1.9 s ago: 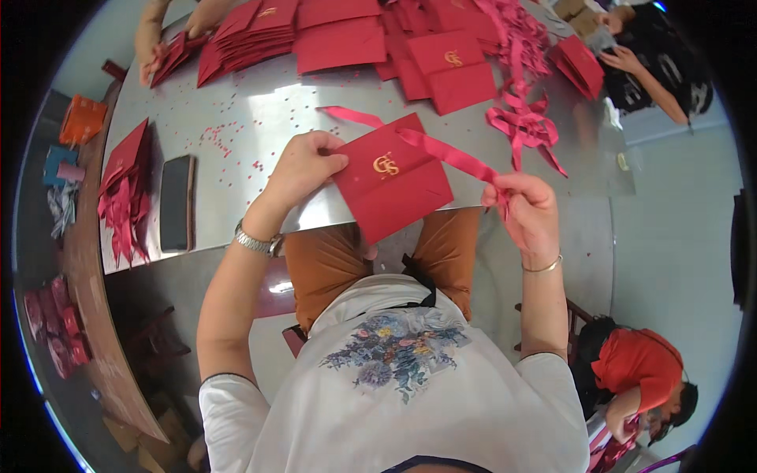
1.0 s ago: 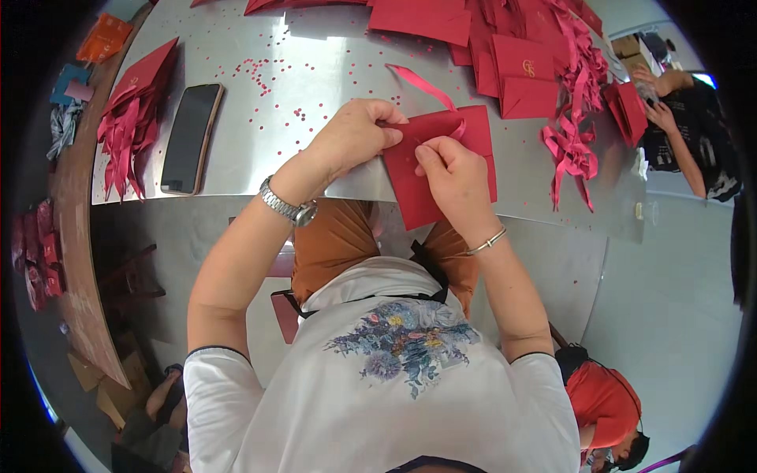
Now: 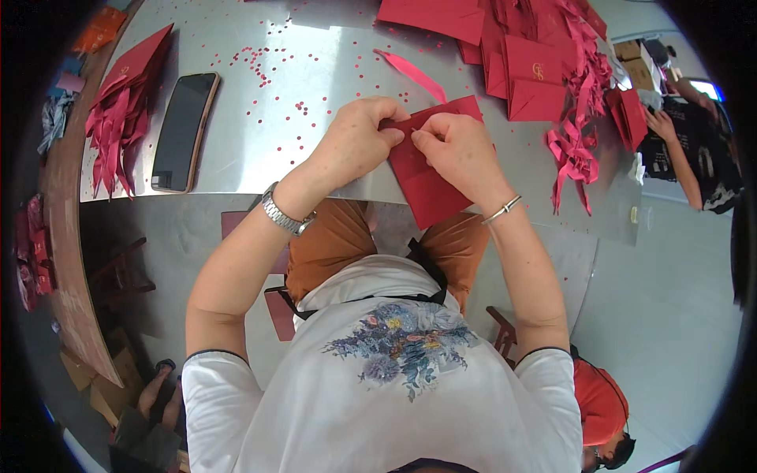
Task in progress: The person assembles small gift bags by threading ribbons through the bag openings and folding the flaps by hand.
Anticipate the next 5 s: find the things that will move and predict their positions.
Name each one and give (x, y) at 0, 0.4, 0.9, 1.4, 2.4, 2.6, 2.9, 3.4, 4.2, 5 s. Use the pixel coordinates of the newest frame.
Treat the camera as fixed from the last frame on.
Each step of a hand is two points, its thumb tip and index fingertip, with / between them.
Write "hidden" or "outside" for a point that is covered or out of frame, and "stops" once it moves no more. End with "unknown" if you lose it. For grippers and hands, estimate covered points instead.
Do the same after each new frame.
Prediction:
red gift bag with gold logo: (440, 161) (438, 162) (443, 160) (455, 153) (439, 147) (440, 141) (435, 151) (409, 144) (422, 158) (424, 170)
pink satin ribbon: (438, 99) (431, 95) (435, 99) (453, 108) (402, 108) (400, 97) (404, 112) (396, 71) (414, 73) (416, 77)
pink satin ribbon: hidden hidden hidden hidden hidden hidden hidden hidden (530, 185) (512, 194)
left hand: (397, 135)/(400, 125) (394, 136)/(404, 119) (401, 124)/(410, 126) (403, 129)/(405, 126) (342, 51)/(341, 53) (331, 53)/(328, 51) (307, 48)/(300, 25) (395, 114)/(394, 89) (428, 120)/(425, 109) (424, 126)/(424, 113)
right hand: (416, 136)/(421, 143) (415, 127)/(427, 132) (410, 143)/(424, 123) (412, 161)/(424, 128) (430, 193)/(457, 145) (422, 202)/(450, 149) (425, 204)/(441, 162) (509, 186)/(505, 171) (474, 141)/(474, 133) (447, 126)/(451, 127)

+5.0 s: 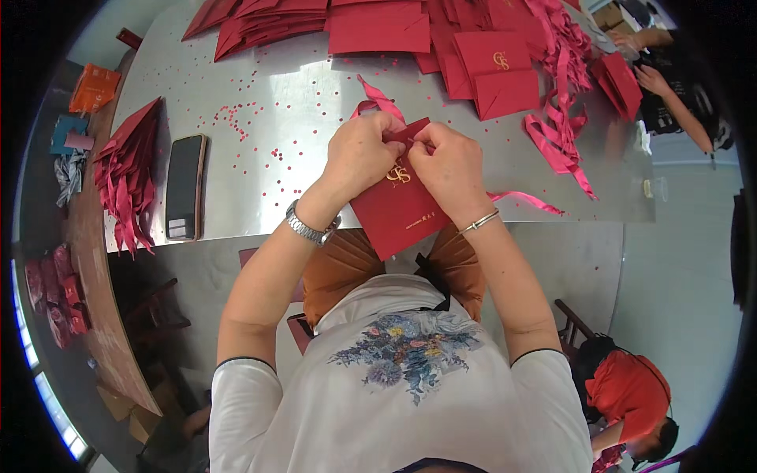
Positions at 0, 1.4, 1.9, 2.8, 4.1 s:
pink satin ribbon: (378, 101) (378, 97) (371, 96) (393, 120) (387, 114)
pink satin ribbon: (497, 196) (493, 189) (506, 192) (474, 172) (426, 185)
left hand: (398, 146)/(396, 133) (393, 141)/(397, 133) (393, 130)/(400, 129) (356, 164)/(356, 150) (353, 152)/(353, 146)
right hand: (417, 142)/(422, 142) (407, 144)/(411, 135) (410, 148)/(416, 134) (423, 160)/(426, 136) (440, 193)/(435, 183)

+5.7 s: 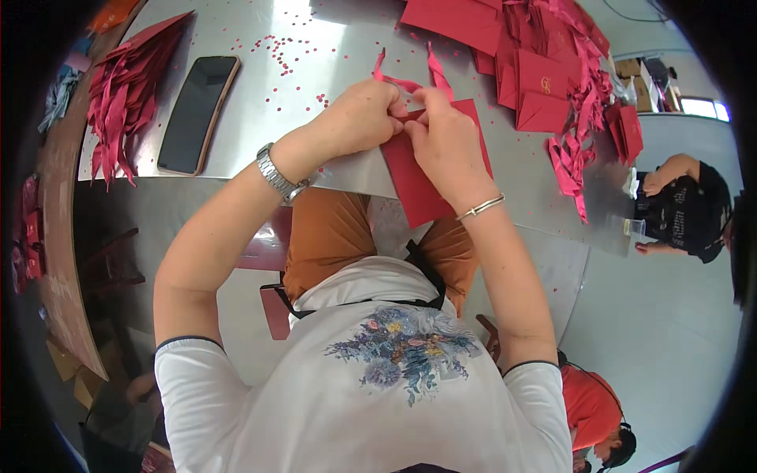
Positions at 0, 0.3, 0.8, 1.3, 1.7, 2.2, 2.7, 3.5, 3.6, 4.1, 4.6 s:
red gift bag with gold logo: (435, 161) (439, 166) (451, 157) (447, 159) (448, 156) (450, 157) (450, 158) (443, 155) (440, 166) (662, 148) (620, 131)
pink satin ribbon: hidden (461, 122) (466, 127) (441, 175) (435, 169) (398, 119) (420, 123) (407, 117) (412, 123) (679, 124) (632, 124)
left hand: (397, 125)/(393, 121) (402, 118)/(406, 116) (405, 126)/(406, 125) (397, 121)/(398, 122) (395, 110)/(398, 111) (334, 49)/(334, 50) (399, 88)/(403, 84) (377, 72)/(387, 70) (375, 74)/(388, 63) (323, 82)/(337, 59) (322, 99)/(331, 87)
right hand: (415, 121)/(421, 115) (408, 141)/(420, 127) (413, 164)/(423, 131) (434, 198)/(482, 145) (431, 195)/(471, 145) (432, 197)/(469, 146) (432, 201)/(465, 152) (419, 231)/(434, 168) (423, 222)/(430, 179) (639, 170)/(658, 156) (596, 129)/(614, 124)

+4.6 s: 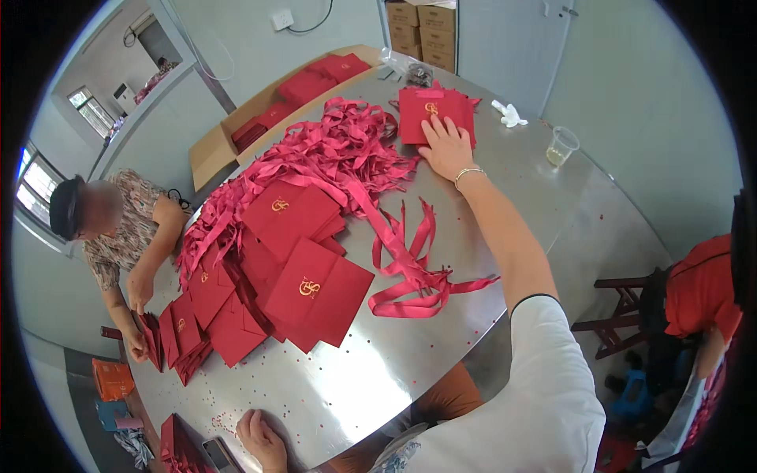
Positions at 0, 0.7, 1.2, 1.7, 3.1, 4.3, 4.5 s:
red gift bag with gold logo: (318, 292) (318, 292) (314, 308) (313, 387) (324, 406) (329, 405) (331, 400)
pink satin ribbon: hidden hidden (394, 247) (343, 292) (369, 382) (368, 371) (390, 365)
left hand: (262, 422)/(258, 413) (280, 353)/(268, 336) (291, 314)/(271, 301) (281, 396)/(275, 388) (298, 385)/(292, 376) (291, 386)/(291, 378) (291, 387)/(291, 379)
right hand: (425, 152)/(425, 123) (403, 240)/(406, 223) (406, 252)/(399, 237) (371, 287)/(348, 275) (305, 390)/(303, 384) (302, 386)/(297, 376) (303, 380)/(301, 367)

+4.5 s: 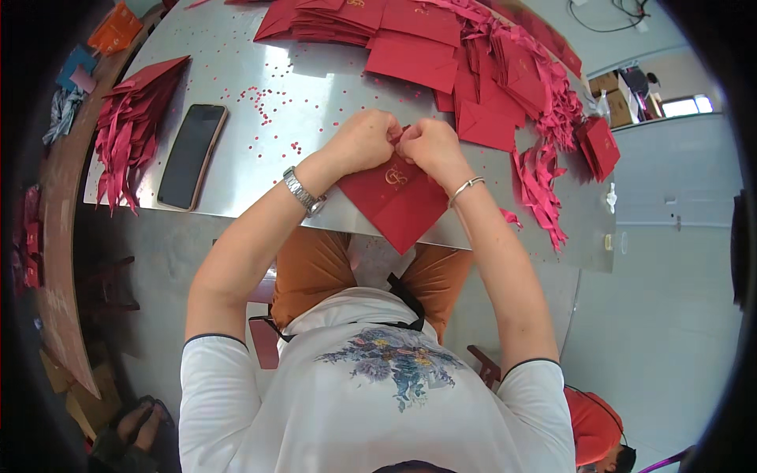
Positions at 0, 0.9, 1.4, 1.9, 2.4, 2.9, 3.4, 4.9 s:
pink satin ribbon: (502, 214) (498, 219) (406, 165) (405, 163) (453, 182) (452, 182) (415, 159) (376, 126)
left hand: (390, 144)/(393, 140) (391, 151)/(395, 147) (334, 131)/(336, 127) (352, 194)/(345, 178) (359, 161)/(356, 151) (365, 161)/(359, 151) (367, 169)/(367, 159) (365, 167)/(371, 159)
right hand: (399, 152)/(406, 143) (405, 166)/(411, 147) (391, 173)/(397, 137) (402, 172)/(401, 139) (484, 230)/(484, 199) (493, 233)/(484, 218) (390, 182)/(395, 180) (382, 164)/(384, 160)

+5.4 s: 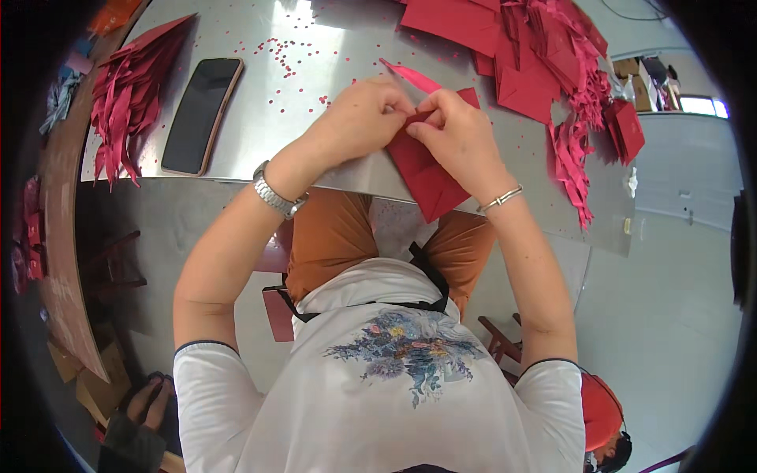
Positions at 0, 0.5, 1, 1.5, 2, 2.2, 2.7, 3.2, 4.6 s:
red gift bag with gold logo: (438, 155) (445, 155) (462, 145) (448, 141) (445, 152) stops
pink satin ribbon: (426, 86) (455, 103) (478, 116) (455, 117) (462, 136) (437, 126) (438, 111) (415, 120) (414, 114)
left hand: (402, 114)/(406, 108) (404, 125)/(401, 125) (407, 117)/(408, 112) (384, 130)/(390, 126) (390, 125)/(391, 125) (360, 100)/(362, 100) (415, 116)/(420, 96) (372, 95)/(376, 93) (411, 86)/(419, 69)
right hand: (415, 129)/(427, 113) (415, 136)/(429, 120) (421, 142)/(430, 127) (418, 150)/(424, 147) (443, 190)/(489, 136) (438, 192)/(481, 137) (440, 192)/(468, 145) (437, 191)/(460, 149) (436, 188)/(458, 149)

